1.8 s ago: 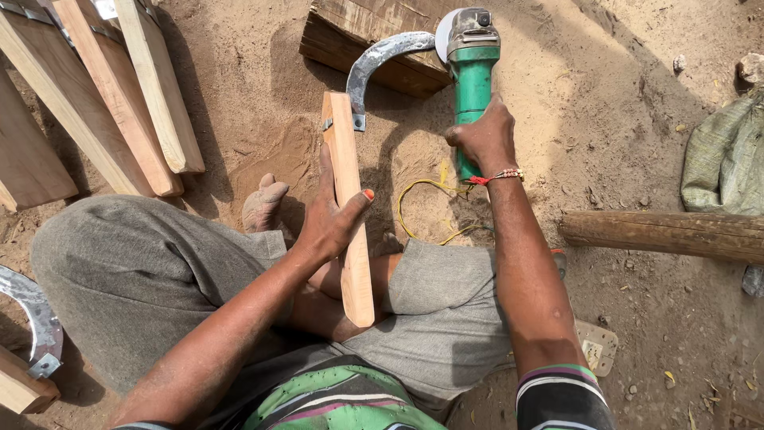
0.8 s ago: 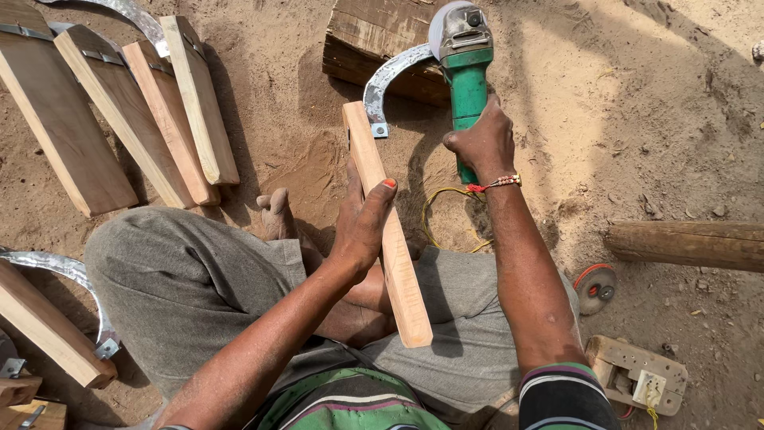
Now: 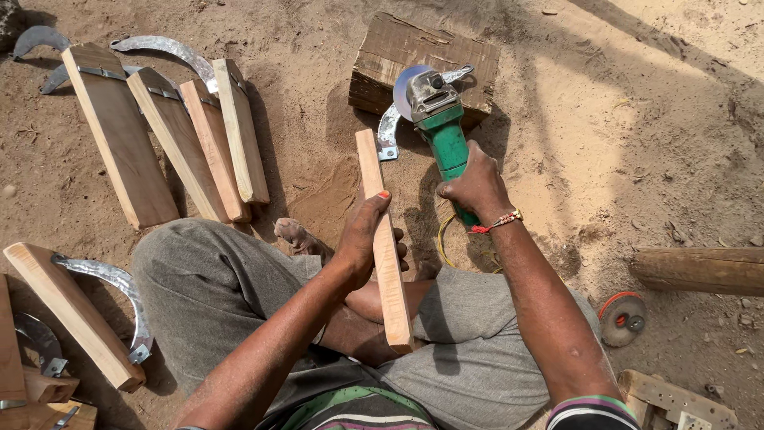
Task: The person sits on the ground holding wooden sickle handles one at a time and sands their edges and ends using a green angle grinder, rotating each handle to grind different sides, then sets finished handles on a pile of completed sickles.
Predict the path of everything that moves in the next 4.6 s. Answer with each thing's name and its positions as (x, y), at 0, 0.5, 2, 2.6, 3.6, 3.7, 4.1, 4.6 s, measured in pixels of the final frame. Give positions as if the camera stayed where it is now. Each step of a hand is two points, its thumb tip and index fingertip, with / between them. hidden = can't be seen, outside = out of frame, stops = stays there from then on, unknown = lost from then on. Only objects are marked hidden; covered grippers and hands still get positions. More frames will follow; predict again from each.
green angle grinder: (442, 129) (442, 137) (546, 119) (463, 144) (459, 101) (431, 129) (441, 129) (436, 133)
sickle with reddish wooden handle: (383, 239) (378, 239) (370, 202) (231, 109) (234, 99) (236, 101) (246, 109) (260, 114)
left hand: (381, 196)/(385, 205) (376, 200)/(378, 209) (331, 148)/(383, 163) (251, 102)/(231, 85) (243, 85)/(247, 86) (239, 86)/(240, 91) (240, 87)/(255, 110) (245, 84)/(261, 98)
right hand: (440, 186)/(459, 154) (438, 195)/(460, 164) (515, 156)/(523, 140) (454, 200)/(463, 177) (449, 159)/(476, 133) (426, 186)/(449, 161) (441, 188)/(465, 164) (445, 187)/(467, 160)

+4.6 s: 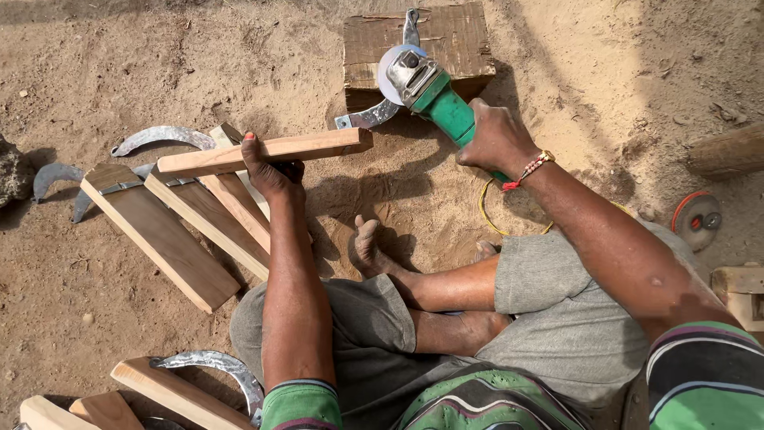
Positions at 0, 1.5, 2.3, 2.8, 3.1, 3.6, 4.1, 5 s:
green angle grinder: (438, 102) (456, 107) (489, 99) (457, 103) (499, 74) (445, 126) (500, 22) (619, 50)
sickle with reddish wooden handle: (266, 152) (255, 128) (407, 217) (416, 227) (423, 225) (283, 157) (290, 150) (369, 40)
left hand: (243, 130)/(260, 136) (296, 113)/(263, 102) (411, 206)/(413, 194) (420, 218)/(421, 203) (421, 216)/(418, 198) (308, 142)/(270, 135) (328, 138)/(292, 127) outside
right hand: (466, 151)/(478, 116) (464, 168)/(477, 135) (508, 157)/(507, 129) (471, 155)/(486, 127) (498, 132)/(518, 105) (470, 175)/(471, 150) (503, 76)/(503, 58) (580, 110)/(581, 89)

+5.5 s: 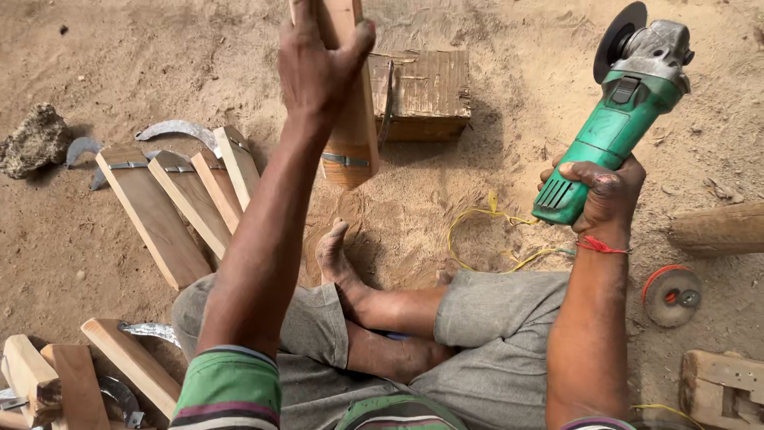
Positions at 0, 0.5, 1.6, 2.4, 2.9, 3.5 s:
green angle grinder: (617, 119) (622, 119) (600, 177) (598, 162) (599, 149) (604, 123)
sickle with reddish wooden handle: (346, 90) (355, 107) hidden (149, 400) stops
sickle with pale wooden handle: (152, 216) (152, 216) (152, 216) (131, 191) (244, 170) (391, 202)
left hand: outside (379, 68)/(338, 28) unknown
right hand: (568, 165)/(579, 143) (573, 170)/(586, 147) (534, 186)/(533, 172) (452, 197)/(449, 188) (506, 170)/(503, 163) (606, 116)/(598, 111)

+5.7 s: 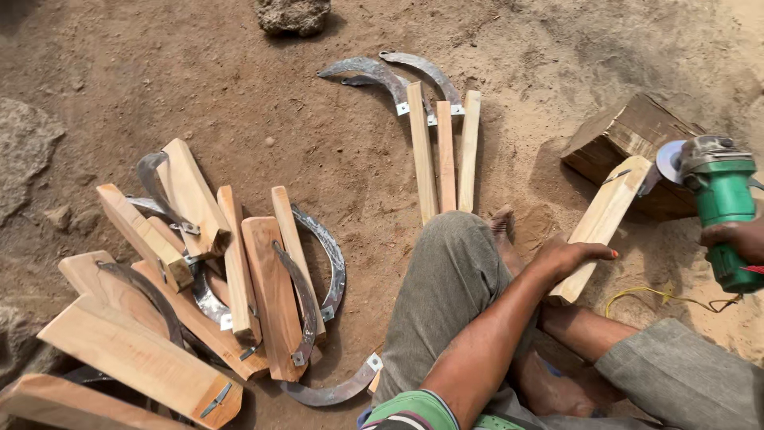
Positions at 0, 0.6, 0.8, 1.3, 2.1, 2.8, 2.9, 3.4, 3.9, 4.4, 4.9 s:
green angle grinder: hidden (704, 192) (659, 188) (619, 199) (658, 188) (632, 201) (629, 199) (622, 191) (658, 189) (688, 207) (661, 201)
sickle with pale wooden handle: (599, 229) (582, 211) (555, 209) (495, 210) (529, 222) (547, 253) (538, 264) (535, 276) (542, 284) (558, 294) (560, 298)
left hand: (625, 253)/(600, 252) (579, 260)/(557, 219) (546, 251)/(540, 221) (483, 251)/(478, 223) (529, 265)/(513, 230) (556, 295)/(528, 246) (549, 307)/(521, 260) (552, 323)/(517, 267) (564, 327)/(521, 273) (578, 330)/(529, 278) (581, 336)/(529, 285)

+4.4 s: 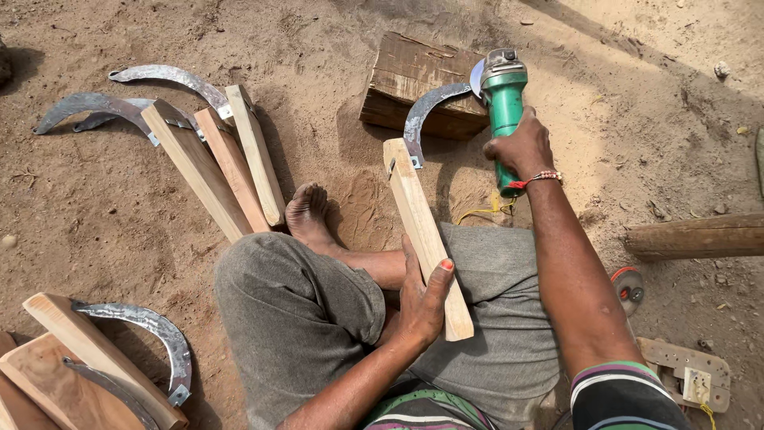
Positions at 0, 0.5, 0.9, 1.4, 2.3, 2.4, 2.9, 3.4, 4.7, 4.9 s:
green angle grinder: (505, 107) (483, 110) (468, 115) (432, 118) (412, 128) (408, 136) (410, 122) (411, 112) (492, 112) (462, 118)
sickle with pale wooden handle: (426, 236) (430, 238) (417, 232) (394, 224) (345, 213) (341, 214) (337, 212) (346, 208) (377, 200) (377, 200)
left hand: (447, 263)/(403, 231) (447, 270)/(404, 238) (425, 263)/(400, 229) (387, 255)/(396, 269) (328, 242)/(343, 258) (324, 240)/(343, 261) (320, 236)/(339, 255) (344, 234)/(347, 237) (441, 207)/(435, 185) (484, 148)/(474, 161)
right hand: (486, 153)/(517, 112) (479, 166)/(505, 128) (456, 171)/(482, 126) (435, 172)/(451, 134) (420, 186)/(432, 146) (419, 186)/(430, 146) (419, 177)/(432, 138) (424, 166)/(436, 125) (479, 163)/(504, 126) (467, 163)/(487, 126)

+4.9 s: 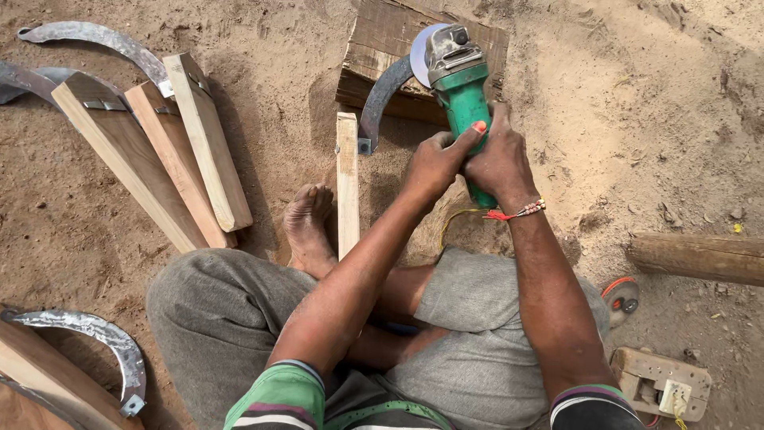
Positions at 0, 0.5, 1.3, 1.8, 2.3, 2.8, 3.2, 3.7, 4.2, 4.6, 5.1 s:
green angle grinder: (462, 96) (497, 88) (458, 86) (437, 91) (468, 84) (512, 86) (515, 94) (483, 94) (470, 104) (476, 96) (456, 96)
left hand: (483, 136)/(471, 146) (521, 111)/(516, 120) (497, 97)/(495, 95) (475, 98)/(475, 99) (504, 88)/(506, 106) (534, 107)/(533, 121) (542, 108)/(538, 119) (524, 105)/(523, 111) (513, 112)/(511, 112) (512, 113)/(511, 112) (498, 99)/(499, 99)
right hand: (464, 146)/(490, 105) (492, 182)/(529, 95) (489, 172)/(498, 84) (471, 172)/(476, 96) (483, 167)/(508, 92) (495, 173)/(544, 99) (500, 177)/(541, 107) (505, 172)/(519, 102) (501, 174)/(506, 89) (504, 169)/(508, 92) (493, 163)/(494, 89)

